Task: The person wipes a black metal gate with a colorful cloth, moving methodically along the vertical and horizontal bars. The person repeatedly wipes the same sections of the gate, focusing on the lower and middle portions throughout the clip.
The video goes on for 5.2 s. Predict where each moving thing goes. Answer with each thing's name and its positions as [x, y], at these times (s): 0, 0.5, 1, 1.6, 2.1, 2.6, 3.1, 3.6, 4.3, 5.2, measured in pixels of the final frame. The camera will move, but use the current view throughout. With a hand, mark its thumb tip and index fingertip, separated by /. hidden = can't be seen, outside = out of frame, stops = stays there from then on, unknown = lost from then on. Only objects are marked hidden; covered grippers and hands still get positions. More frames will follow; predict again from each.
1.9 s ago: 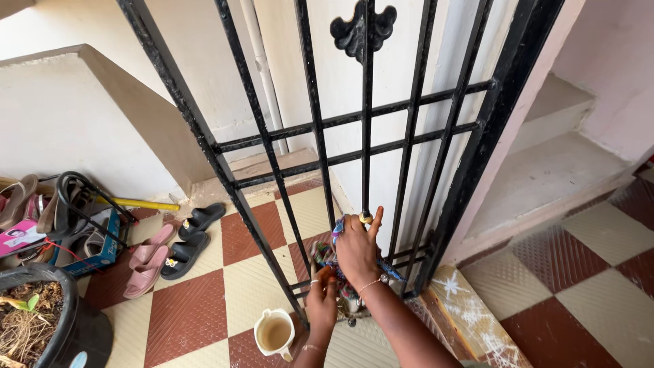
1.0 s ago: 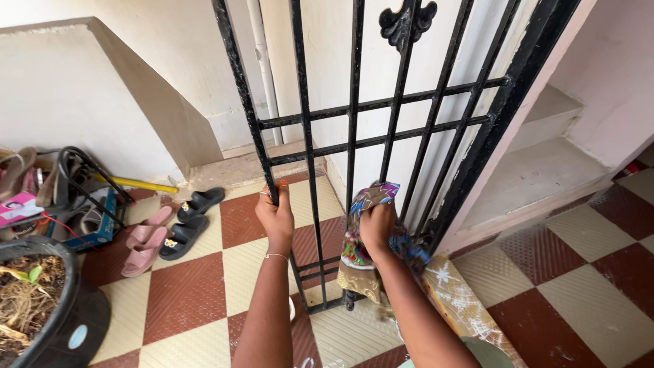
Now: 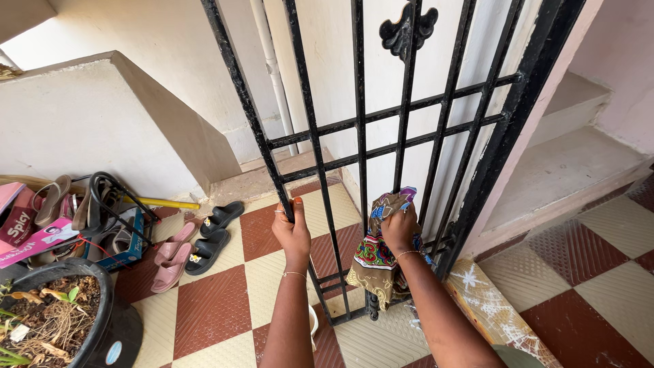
colorful patterned cloth: [378, 251] [378, 254] [384, 254] [382, 257] [388, 290] [384, 274] [399, 297] [389, 293] [400, 294] [382, 270]
right hand: [390, 211]/[390, 200] [389, 221]/[392, 218] [391, 219]/[396, 209] [408, 210]/[408, 204] [414, 260]/[415, 264] [395, 248]/[394, 239] [420, 266]/[420, 256] [400, 244]/[397, 224] [420, 262]/[420, 251] [392, 239]/[400, 232]

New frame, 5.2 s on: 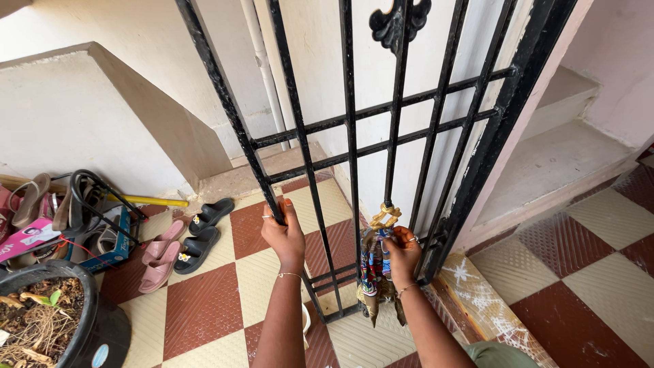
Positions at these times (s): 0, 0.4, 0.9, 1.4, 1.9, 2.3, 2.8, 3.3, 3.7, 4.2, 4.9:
colorful patterned cloth: [375, 270] [383, 276] [382, 270] [370, 281] [393, 284] [455, 215] [430, 222] [419, 231] [416, 248] [408, 265] [399, 279]
right hand: [385, 237]/[393, 230] [390, 222]/[386, 224] [396, 228]/[385, 230] [379, 244]/[383, 243] [416, 250]/[416, 251] [427, 148]/[424, 146] [427, 147]/[419, 156] [423, 159]/[418, 163] [417, 189]/[413, 194] [411, 213]/[410, 215] [409, 247]/[409, 250]

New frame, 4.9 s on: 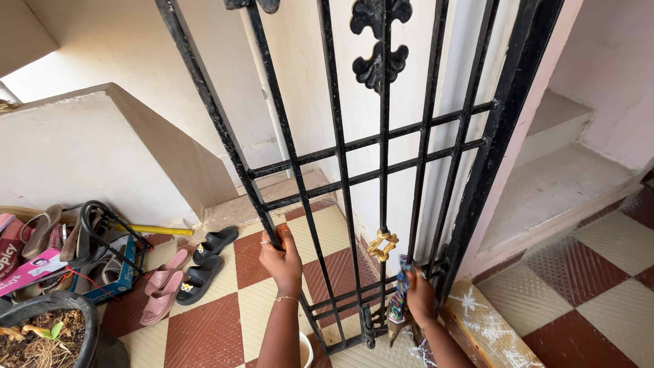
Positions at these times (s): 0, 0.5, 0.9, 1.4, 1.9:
colorful patterned cloth: [400, 301] [434, 239] [445, 225] [445, 232] [443, 230]
right hand: [407, 268]/[408, 271] [459, 164]/[449, 168] [486, 157]/[480, 160] [449, 151]/[444, 164] [446, 155]/[443, 174]

